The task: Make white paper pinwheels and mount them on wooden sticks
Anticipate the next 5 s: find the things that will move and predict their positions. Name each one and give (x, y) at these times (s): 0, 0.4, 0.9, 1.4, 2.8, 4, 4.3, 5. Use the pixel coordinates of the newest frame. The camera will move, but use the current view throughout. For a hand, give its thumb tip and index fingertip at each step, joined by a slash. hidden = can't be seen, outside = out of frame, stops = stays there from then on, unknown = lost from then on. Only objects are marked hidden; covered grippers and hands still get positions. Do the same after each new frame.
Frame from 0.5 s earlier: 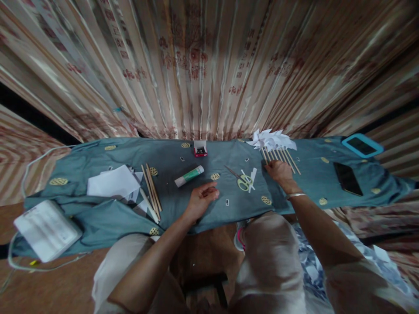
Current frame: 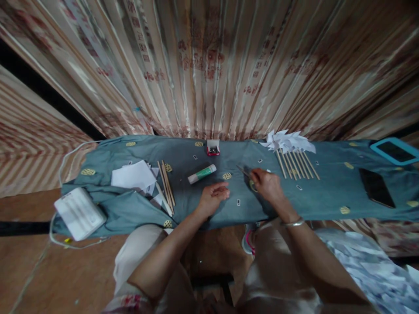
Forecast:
white square paper sheet: hidden hidden hidden hidden (134, 173) (215, 195) stops
left hand: (232, 191)/(230, 186) (222, 186)/(222, 185) unknown
right hand: (252, 174)/(250, 174) (222, 192)/(219, 184) (221, 192)/(219, 184) (221, 192)/(218, 184) (221, 192)/(219, 184) (235, 185)/(232, 179) (223, 208)/(222, 188) (230, 191)/(226, 185)

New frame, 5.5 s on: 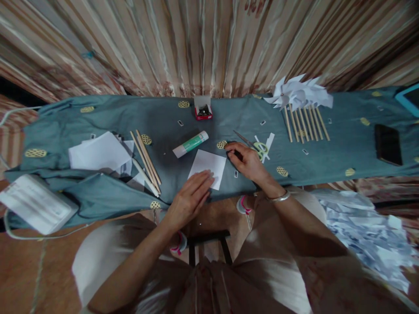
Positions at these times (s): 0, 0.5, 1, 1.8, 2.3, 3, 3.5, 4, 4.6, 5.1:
left hand: (207, 194)/(216, 180) (202, 186)/(204, 179) (200, 184)/(202, 179) (198, 189)/(202, 176) (213, 201)/(215, 181) (213, 200)/(216, 182) stops
right hand: (230, 154)/(224, 152) (220, 185)/(212, 179) (219, 195)/(212, 179) (212, 167)/(210, 168) (209, 164)/(207, 166) stops

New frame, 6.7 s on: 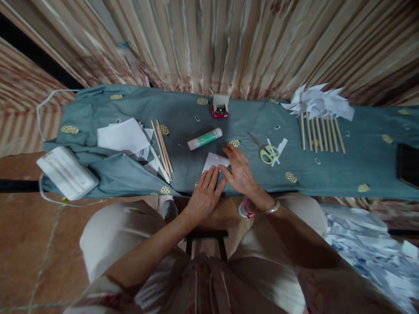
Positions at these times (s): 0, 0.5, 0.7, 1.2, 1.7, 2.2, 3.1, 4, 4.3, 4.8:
white square paper sheet: (214, 163) (215, 163) (215, 163) (213, 164) (225, 147) (222, 144) (225, 153) (226, 150) stops
left hand: (217, 193)/(226, 178) (207, 200)/(215, 182) (199, 205)/(207, 187) (199, 207)/(206, 188) (210, 193)/(202, 174) (230, 153)/(225, 153) (229, 143)/(230, 144) (228, 155)/(228, 155) (228, 154)/(228, 155) (227, 153)/(225, 154)
right hand: (220, 165)/(221, 150) (236, 162)/(236, 147) (237, 162)/(235, 148) (224, 167)/(224, 159) (232, 159)/(232, 160) (228, 158)/(227, 159) (230, 167)/(227, 162) (230, 165)/(226, 158) (232, 163)/(228, 158) (236, 161)/(230, 159)

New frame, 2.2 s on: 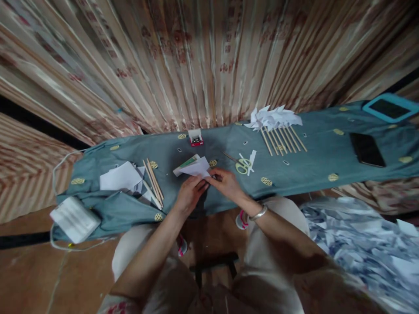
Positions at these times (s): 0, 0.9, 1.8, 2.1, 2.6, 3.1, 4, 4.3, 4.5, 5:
white square paper sheet: (198, 168) (202, 175) (203, 173) (204, 173) (205, 174) (209, 172) (202, 168) (206, 165) (202, 168) (198, 170)
left hand: (203, 175)/(202, 175) (203, 166)/(206, 167) (205, 176)/(207, 176) (204, 175)/(206, 176) (203, 175)/(204, 175) (205, 176)/(204, 174) (205, 173)/(202, 172) (199, 169)/(198, 170) (205, 171)/(203, 172) (205, 170)/(201, 170)
right hand: (205, 178)/(206, 179) (208, 185)/(207, 181) (209, 183)/(206, 179) (211, 182)/(208, 178) (213, 180)/(209, 178) (215, 176)/(212, 177) (210, 176)/(213, 168) (214, 172)/(218, 170) (211, 174)/(214, 175) (244, 166)/(243, 161)

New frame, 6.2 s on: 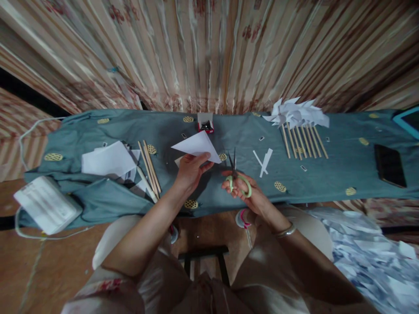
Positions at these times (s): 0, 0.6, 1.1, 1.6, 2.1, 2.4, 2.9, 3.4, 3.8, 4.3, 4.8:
white square paper sheet: (198, 146) (205, 151) (206, 151) (207, 151) (212, 155) (215, 156) (220, 160) (221, 159) (222, 161) (225, 164) (227, 166)
scissors with light green handles: (236, 177) (230, 182) (230, 183) (230, 183) (233, 183) (235, 185) (239, 185) (238, 185) (240, 184) (242, 184) (244, 184)
left hand: (214, 154)/(208, 152) (221, 159)/(215, 157) (221, 160)/(216, 158) (221, 160)/(217, 157) (225, 164)/(221, 161) (228, 166)/(223, 163) (233, 170)/(228, 165) (230, 160)/(224, 160) (234, 163)/(227, 162) (237, 166)/(229, 165) (239, 169)/(232, 168)
right hand: (233, 181)/(224, 176) (223, 188)/(218, 183) (223, 191)/(219, 185) (223, 192)/(219, 185) (225, 191)/(222, 185) (226, 193)/(225, 187) (229, 192)/(229, 188) (227, 191)/(227, 187) (229, 191)/(230, 189) (231, 189)/(233, 191) (234, 188)/(235, 191)

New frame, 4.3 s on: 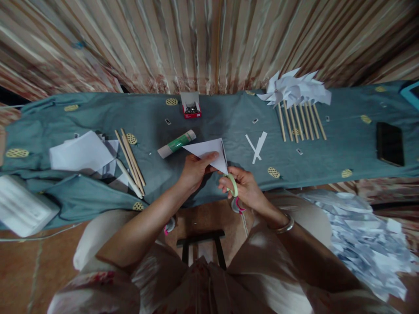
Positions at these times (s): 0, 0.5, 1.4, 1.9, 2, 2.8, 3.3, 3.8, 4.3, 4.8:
white square paper sheet: (211, 152) (214, 154) (209, 151) (198, 146) (199, 146) (195, 155) (200, 160) (201, 164) (202, 161) (207, 165)
scissors with light green handles: (229, 174) (232, 173) (237, 169) (255, 168) (260, 165) (254, 147) (251, 145) (251, 150) stops
thin white paper strip: hidden hidden (225, 154) (230, 151) (230, 152) (247, 138) hidden hidden hidden hidden
left hand: (223, 154)/(216, 153) (226, 157)/(219, 156) (221, 152)/(215, 150) (210, 147)/(204, 146) (210, 148)/(205, 146) (208, 157)/(201, 153) (212, 171)/(205, 161) (210, 177)/(206, 165) (204, 171)/(196, 155) (204, 173)/(205, 149)
right hand: (217, 180)/(222, 181) (220, 178)/(224, 181) (229, 171)/(227, 178) (249, 163)/(243, 168) (251, 162)/(248, 162) (260, 151)/(263, 140) (257, 151)/(257, 146) (215, 158)/(215, 150) (209, 157)/(214, 151) (211, 160)/(215, 153)

